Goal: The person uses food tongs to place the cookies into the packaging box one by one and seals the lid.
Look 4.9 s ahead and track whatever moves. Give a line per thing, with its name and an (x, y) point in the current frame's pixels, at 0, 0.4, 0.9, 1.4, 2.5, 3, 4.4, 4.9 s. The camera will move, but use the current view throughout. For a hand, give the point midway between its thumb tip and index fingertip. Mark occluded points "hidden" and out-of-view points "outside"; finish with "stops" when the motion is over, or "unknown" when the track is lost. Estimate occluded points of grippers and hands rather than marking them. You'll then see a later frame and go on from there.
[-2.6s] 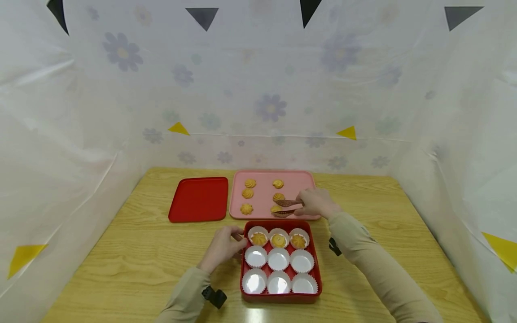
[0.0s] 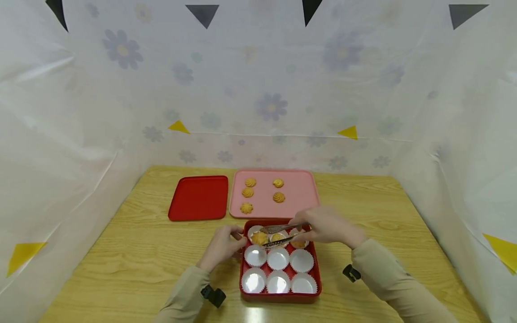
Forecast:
metal food tongs: (284, 234) (279, 241) (276, 242) (277, 243) (275, 241) (273, 242) (274, 252) (275, 250)
golden swirl cookie: (261, 238) (258, 248) (257, 252) (259, 254) stops
right hand: (294, 236) (288, 243) (283, 244) (285, 243) (285, 245) (279, 243) (289, 251) (289, 252)

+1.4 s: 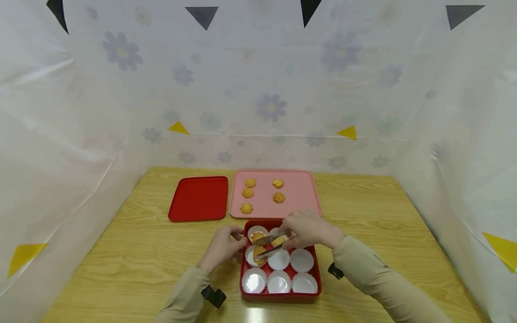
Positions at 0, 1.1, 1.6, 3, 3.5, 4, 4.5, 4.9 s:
metal food tongs: (277, 243) (275, 241) (273, 242) (274, 252) (275, 250) (275, 246) (277, 241) (285, 234)

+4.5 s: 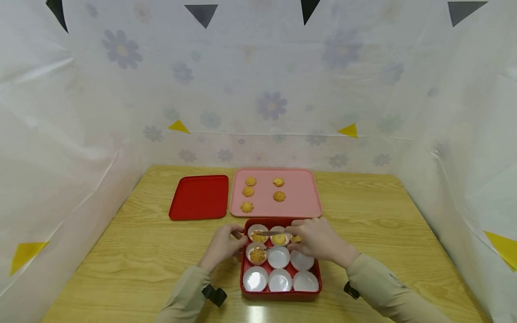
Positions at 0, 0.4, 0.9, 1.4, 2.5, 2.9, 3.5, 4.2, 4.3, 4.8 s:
metal food tongs: (277, 240) (285, 232) (294, 218) (301, 204) (299, 201) (296, 200) stops
right hand: (290, 242) (294, 239) (298, 223) (303, 212) (301, 207) (299, 205) stops

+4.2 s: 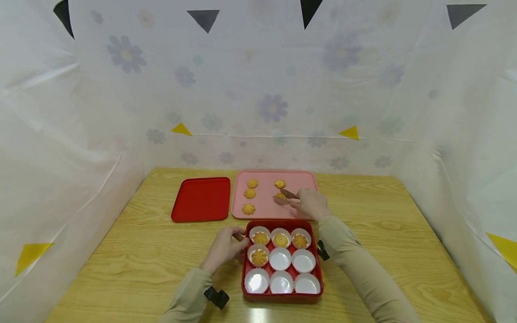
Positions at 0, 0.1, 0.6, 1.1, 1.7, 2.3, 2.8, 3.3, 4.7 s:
metal food tongs: (294, 199) (294, 199) (296, 200) (296, 199) (298, 202) (304, 219) (306, 240) (300, 246) (297, 250)
golden brown swirl cookie: (281, 197) (281, 197) (282, 197) (280, 196) (279, 196) (281, 217) (284, 243) (282, 252) (278, 256)
right hand: (297, 205) (297, 205) (298, 205) (298, 206) (301, 206) (309, 224) (312, 243) (310, 250) (305, 251)

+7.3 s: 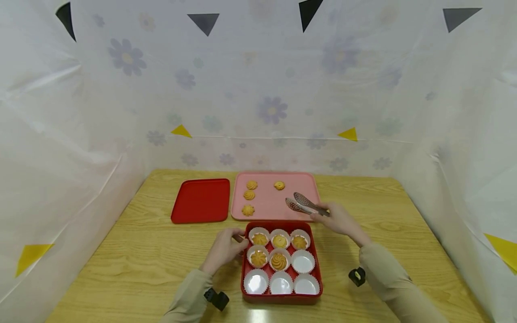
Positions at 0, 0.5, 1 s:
metal food tongs: (309, 206) (305, 196) (300, 188)
right hand: (314, 213) (311, 204) (303, 193)

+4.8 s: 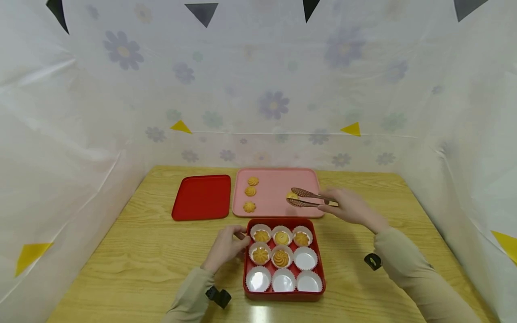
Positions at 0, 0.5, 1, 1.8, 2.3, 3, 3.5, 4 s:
metal food tongs: (311, 198) (321, 218) (318, 236) (317, 246) (316, 246) (317, 245) (312, 237) (305, 220)
pale yellow swirl cookie: (292, 196) (298, 223) (301, 245) (305, 256) (305, 257) (305, 261) stops
right hand: (320, 204) (327, 220) (327, 237) (326, 246) (325, 247) (326, 247) (321, 238) (311, 222)

